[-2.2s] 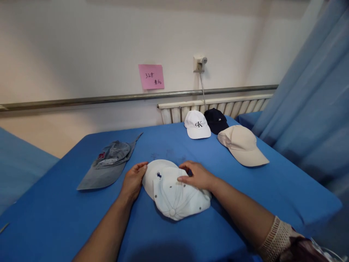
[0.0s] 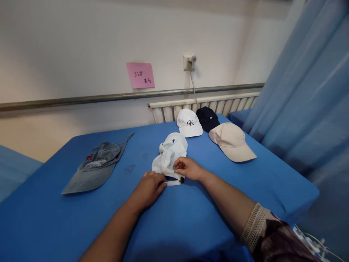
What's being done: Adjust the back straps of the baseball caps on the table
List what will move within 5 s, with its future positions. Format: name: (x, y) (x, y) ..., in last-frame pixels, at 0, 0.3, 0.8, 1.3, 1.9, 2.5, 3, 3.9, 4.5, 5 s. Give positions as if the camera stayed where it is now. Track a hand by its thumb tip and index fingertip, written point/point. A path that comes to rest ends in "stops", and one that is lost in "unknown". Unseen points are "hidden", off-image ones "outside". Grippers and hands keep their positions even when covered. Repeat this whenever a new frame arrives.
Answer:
left hand: (167, 184)/(167, 186) (163, 188)/(166, 187) (170, 187)/(169, 190) (170, 181)/(168, 184) (167, 176)/(166, 179) (167, 178)/(166, 181) (168, 179)/(168, 181) (169, 181)/(171, 184) (165, 181)/(169, 183) (168, 181)/(171, 181)
right hand: (174, 172)/(175, 168) (181, 176)/(178, 176) (185, 183)/(179, 182) (182, 182)/(178, 181) (176, 176)/(173, 170) (175, 179)/(172, 173) (177, 179)/(171, 176) (175, 183)/(173, 182) (175, 180)/(174, 176) (174, 180)/(173, 177)

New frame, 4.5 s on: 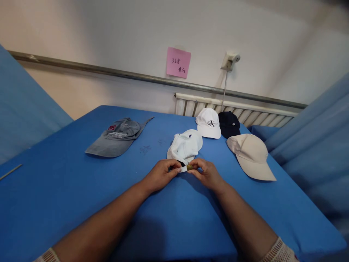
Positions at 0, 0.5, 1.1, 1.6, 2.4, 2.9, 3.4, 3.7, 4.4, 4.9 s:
left hand: (180, 170)/(182, 173) (183, 170)/(184, 171) (181, 170)/(182, 172) (182, 169)/(181, 173) (181, 168)/(183, 169) (180, 169)/(183, 160) (178, 161)/(176, 162) (177, 166)/(173, 159) (176, 173)/(179, 170) (178, 174)/(176, 178)
right hand: (189, 172)/(188, 167) (187, 172)/(187, 168) (188, 172)/(188, 168) (187, 173)/(187, 170) (188, 171)/(188, 168) (191, 166)/(192, 163) (186, 171)/(186, 167) (186, 179)/(184, 167) (197, 172)/(197, 173) (185, 178)/(184, 176)

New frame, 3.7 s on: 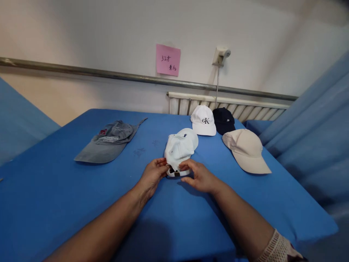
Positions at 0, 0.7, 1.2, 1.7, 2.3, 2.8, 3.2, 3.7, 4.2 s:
left hand: (172, 167)/(168, 160) (172, 174)/(174, 171) (174, 176)/(172, 180) (176, 175)/(175, 179) (174, 174)/(177, 175) (178, 168)/(173, 173) (178, 169)/(178, 169) (182, 171)/(175, 158) (183, 172)/(176, 158)
right hand: (182, 181)/(179, 169) (193, 172)/(193, 173) (181, 179)/(180, 177) (181, 177)/(181, 176) (183, 175)/(182, 173) (183, 169)/(182, 166) (181, 170)/(179, 167) (181, 175)/(177, 171) (188, 173)/(190, 166)

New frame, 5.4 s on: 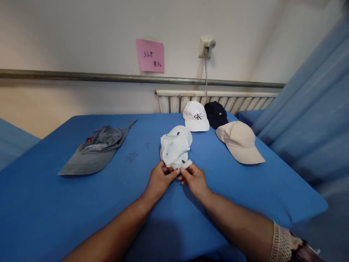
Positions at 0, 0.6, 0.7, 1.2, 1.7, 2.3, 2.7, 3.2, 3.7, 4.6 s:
light blue baseball cap: (176, 147) (177, 147) (177, 147) (177, 147) (177, 147) (172, 147) (166, 143) (168, 142) (169, 142) (170, 145)
left hand: (181, 170)/(175, 163) (181, 170)/(176, 162) (181, 170)/(176, 161) (181, 169)/(176, 162) (181, 169)/(176, 163) (171, 166)/(169, 156) (155, 160)/(151, 153) (161, 165)/(162, 155) (160, 161)/(155, 151) (163, 166)/(163, 156)
right hand: (180, 168)/(179, 169) (181, 165)/(181, 166) (181, 165)/(181, 165) (182, 164)/(183, 168) (182, 165)/(183, 168) (187, 158)/(184, 163) (170, 152)/(175, 155) (168, 150)/(171, 152) (163, 156)/(166, 153) (167, 158)/(167, 158)

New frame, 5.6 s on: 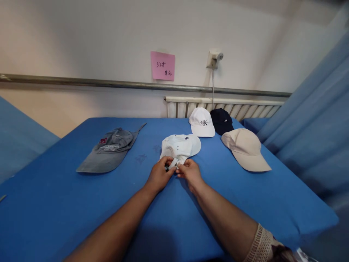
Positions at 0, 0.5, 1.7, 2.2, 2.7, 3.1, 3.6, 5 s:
left hand: (176, 167)/(175, 162) (173, 163)/(171, 163) (173, 163)/(168, 172) (172, 163)/(171, 163) (173, 163)/(175, 161) (171, 163)/(170, 166) (174, 165)/(172, 171) (176, 169)/(176, 169)
right hand: (176, 163)/(181, 164) (175, 164)/(181, 163) (175, 167)/(178, 167) (175, 165)/(181, 166) (179, 163)/(178, 159) (177, 164)/(176, 162) (177, 165)/(177, 167) (184, 167)/(180, 167)

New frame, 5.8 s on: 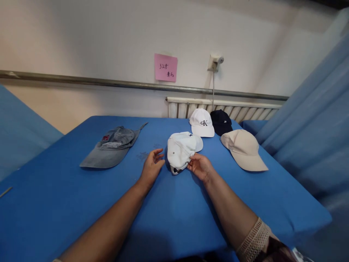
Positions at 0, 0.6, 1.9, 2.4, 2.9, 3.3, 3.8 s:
light blue baseball cap: (183, 151) (188, 152) (180, 158) (174, 157) (173, 157) (175, 163) (177, 163)
left hand: (165, 160)/(163, 151) (177, 166)/(175, 160) (163, 158)/(162, 155) (159, 150)/(156, 152) (159, 151)/(155, 152) (164, 147)/(162, 143) (162, 160)/(167, 158)
right hand: (190, 158)/(188, 152) (191, 155)/(194, 147) (194, 167)/(196, 167) (193, 164)/(199, 164) (187, 164)/(190, 164) (179, 174)/(180, 175) (175, 176)/(177, 176)

